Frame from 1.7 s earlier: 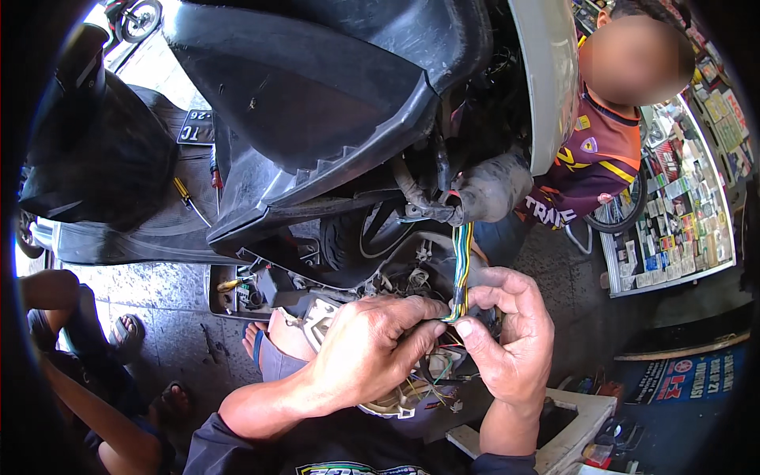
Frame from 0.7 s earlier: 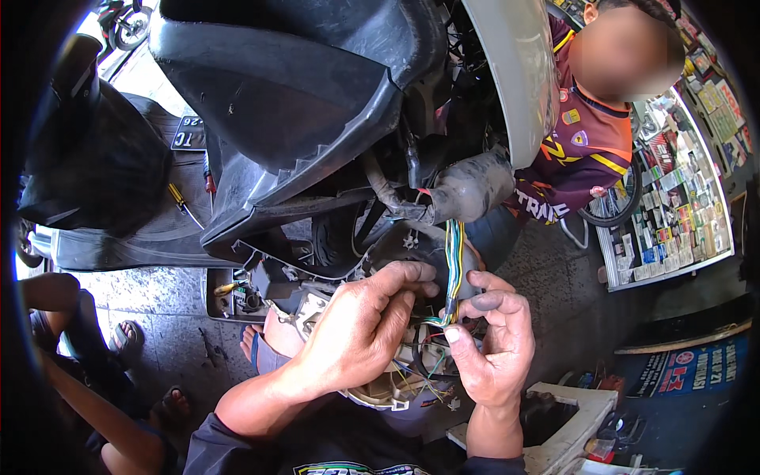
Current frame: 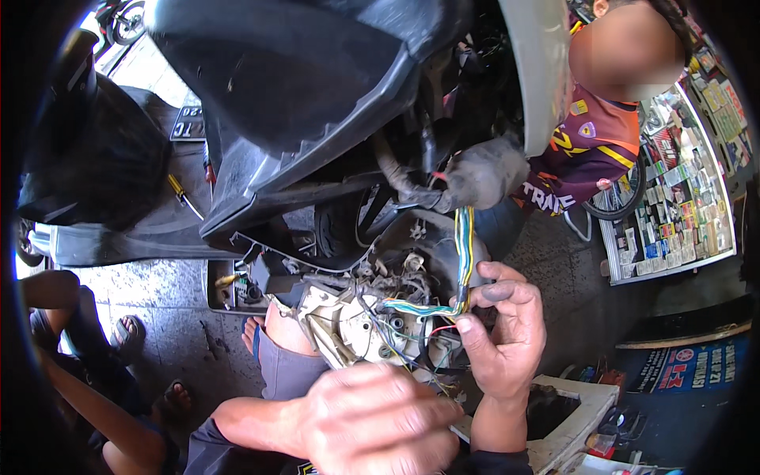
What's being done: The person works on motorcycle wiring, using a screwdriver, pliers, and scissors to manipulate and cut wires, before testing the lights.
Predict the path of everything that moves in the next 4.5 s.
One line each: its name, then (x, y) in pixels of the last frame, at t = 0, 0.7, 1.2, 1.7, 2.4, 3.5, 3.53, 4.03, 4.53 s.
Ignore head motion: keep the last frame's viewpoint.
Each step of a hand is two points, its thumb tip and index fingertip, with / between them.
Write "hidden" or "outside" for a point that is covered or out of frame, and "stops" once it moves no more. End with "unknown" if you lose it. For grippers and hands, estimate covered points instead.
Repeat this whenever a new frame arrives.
multicolored wiring harness: (463, 293) (464, 292) (464, 292) (464, 291) (463, 288) (463, 280) stops
left hand: (438, 435)/(452, 426) (452, 462)/(434, 473) (452, 470)/(449, 466) outside/(455, 474) outside outside outside outside (368, 380)/(349, 350)
right hand: (461, 319)/(490, 289) (466, 319)/(493, 289) (466, 318)/(492, 290) (465, 317)/(492, 292) (467, 314)/(494, 290) (465, 308)/(487, 282) stops

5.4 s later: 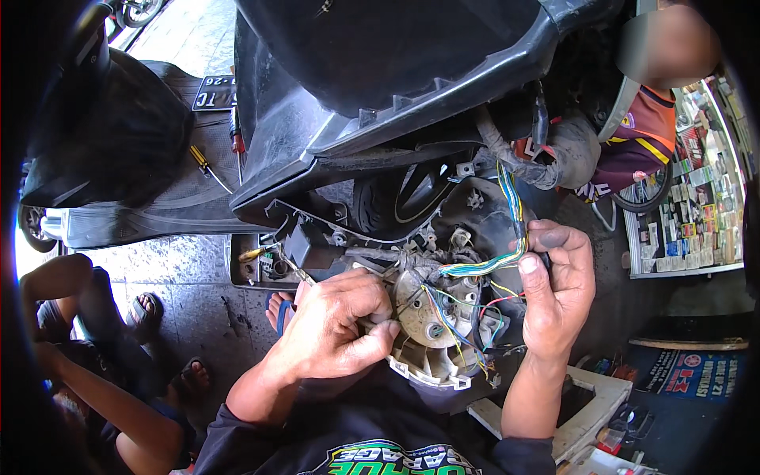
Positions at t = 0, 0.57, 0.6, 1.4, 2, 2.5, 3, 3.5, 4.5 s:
thin green wire: (473, 311) (473, 311) (473, 311) (489, 326) (488, 345) (525, 343) (490, 366) (485, 375) (492, 347)
white connector with thin wires: (494, 379) (494, 379) (494, 379) hidden hidden (525, 433) (516, 402) (508, 374) (498, 363)
left hand: (392, 332)/(375, 325) (375, 313)/(359, 308) (372, 314)/(357, 309) (388, 326)/(374, 316) (367, 323)/(364, 311) (421, 438)/(421, 425) (461, 410)/(459, 402) (458, 421)/(444, 423) (431, 329)/(457, 309)
right hand: (524, 258)/(543, 234) (541, 355)/(551, 340) (533, 378)/(541, 364) (489, 340)/(497, 323) (500, 371)/(496, 350) (522, 358)/(511, 325) (467, 414)/(506, 337) (510, 380)/(512, 364) (497, 343)/(498, 324)

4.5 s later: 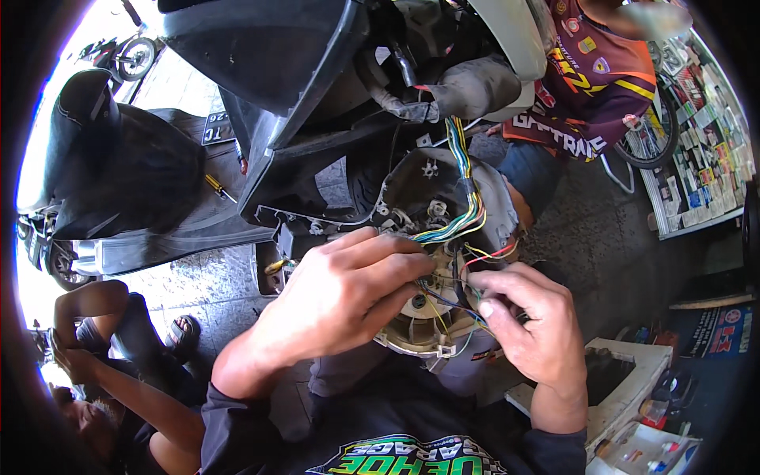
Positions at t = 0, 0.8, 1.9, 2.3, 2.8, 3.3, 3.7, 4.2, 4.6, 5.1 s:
orange-handled pliers: (487, 354) (480, 358) (581, 336) (549, 347) (489, 322) (483, 304) (480, 303) (511, 316) (579, 333) hidden
thin green wire: (457, 297) (434, 280) (444, 279) (443, 277) (435, 267) hidden hidden hidden (474, 290) (474, 290)
white connector with thin wires: (489, 324) (509, 345) stops
left hand: (408, 291)/(427, 267) (374, 269)/(387, 260) (391, 276)/(406, 257) (393, 271)/(404, 255) (416, 274)/(411, 260) (431, 280)/(421, 264) (429, 278)/(422, 265) (415, 259)/(409, 257) (373, 261)/(376, 256) (349, 274)/(350, 267)
right hand: (484, 303)/(481, 282) (503, 346)/(502, 345) (563, 348)/(582, 327) (543, 405)/(528, 346) (502, 388)/(483, 336) (481, 371)/(477, 327) (470, 363)/(477, 328) (504, 366)/(491, 331) (566, 342)/(573, 328) (526, 346)/(525, 350)

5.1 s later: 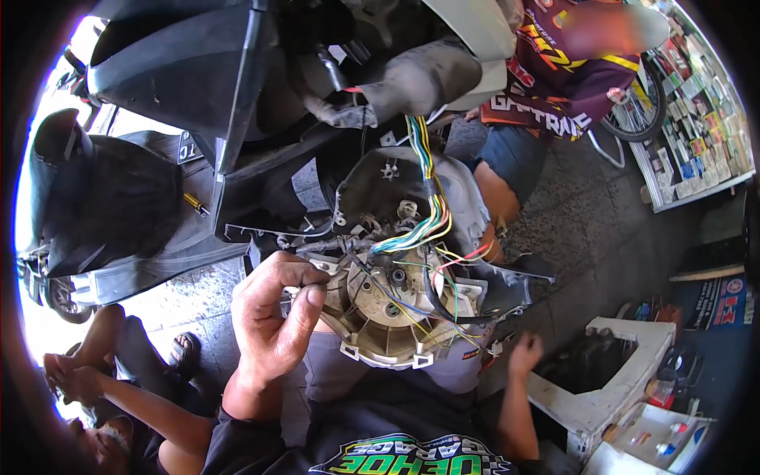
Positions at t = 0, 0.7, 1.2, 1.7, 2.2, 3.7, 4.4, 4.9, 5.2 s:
thin green wire: (452, 291) (453, 310) (474, 305) (471, 293) (476, 297) (447, 296) hidden hidden hidden
white connector with thin wires: (495, 348) (499, 349) (517, 326) (525, 307) (526, 311) (512, 295) hidden hidden hidden
left hand: (318, 288)/(318, 281) (299, 310)/(303, 303) (299, 303)/(301, 295) (314, 299)/(313, 289) (383, 284)/(385, 260) (363, 289)/(357, 275) (407, 375)/(400, 355) (487, 398)/(477, 378) (478, 393)/(496, 377)
right hand: (525, 333)/(524, 337) (440, 358)/(454, 343) (507, 333)/(521, 307) (518, 308)/(529, 285) (518, 310)/(530, 287) (509, 310)/(520, 286) (412, 357)/(429, 341) (497, 306)/(503, 306) (469, 329)/(482, 331)

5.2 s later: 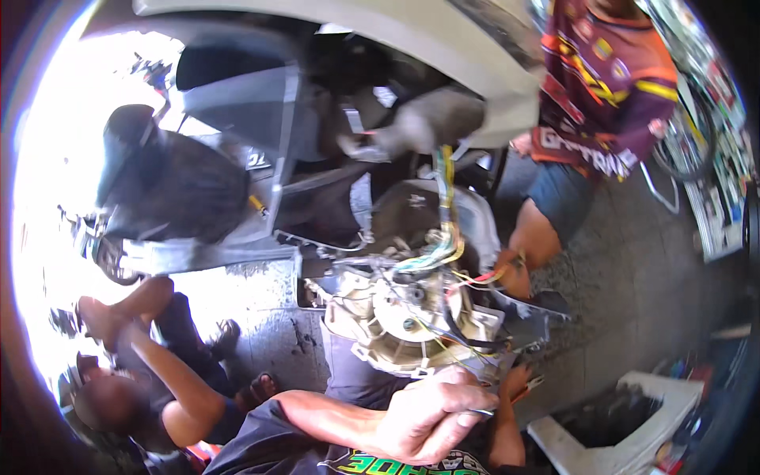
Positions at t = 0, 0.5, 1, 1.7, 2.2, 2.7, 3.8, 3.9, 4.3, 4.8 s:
black-handled scissors: (534, 352) (561, 362) (612, 379) (545, 406) (530, 405) (527, 407) hidden hidden hidden hidden
thin green wire: hidden (484, 335) (517, 358) (510, 352) (501, 351) (501, 356) (553, 319) stops
left hand: (475, 410)/(493, 398) (501, 426)/(520, 407) (520, 413)/(530, 393) (513, 398)/(520, 385) (502, 402)/(509, 402) (503, 405)/(504, 410) (438, 464)/(451, 428) (382, 411)/(385, 387) (390, 385)/(386, 327) (416, 379)/(397, 323)
right hand: (505, 366)/(516, 369) (529, 366)/(540, 368) (549, 415)/(556, 393) (520, 449)/(562, 423) (514, 443)/(554, 415) (518, 433)/(548, 413) (547, 352)/(547, 354) (522, 363)/(522, 363) (505, 366)/(509, 368) (460, 364)/(435, 330)

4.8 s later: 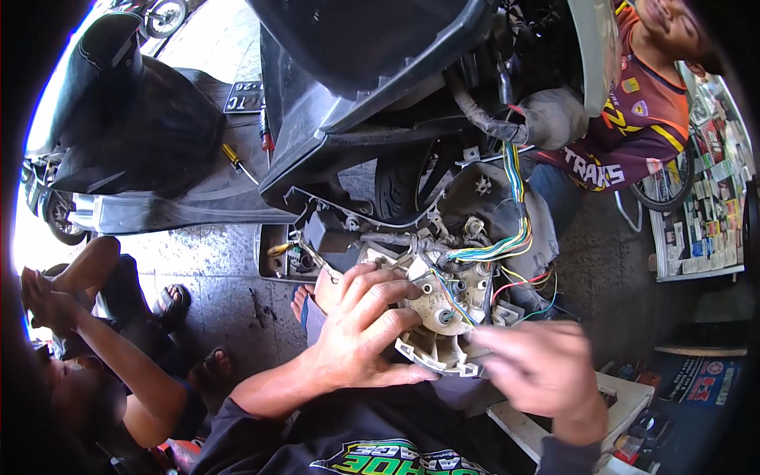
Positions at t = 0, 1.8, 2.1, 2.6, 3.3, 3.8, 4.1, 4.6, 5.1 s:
small red bulb: hidden (430, 305) (449, 300) (451, 299) (270, 288) hidden hidden hidden hidden
left hand: (431, 375)/(418, 316) (426, 328)/(424, 306) (440, 319)/(447, 289) (441, 316)/(444, 294) (269, 290)/(272, 286) (319, 281)/(314, 280) (323, 287)/(317, 288) (309, 276)/(297, 249) (427, 264)/(474, 177)
right hand: (489, 361)/(477, 329) (472, 312)/(471, 288) (481, 310)/(475, 288) (488, 310)/(478, 287) (473, 335)/(475, 293) (542, 293)/(543, 274) (520, 274)/(521, 250) (514, 272)/(522, 258) (519, 247)/(533, 238)

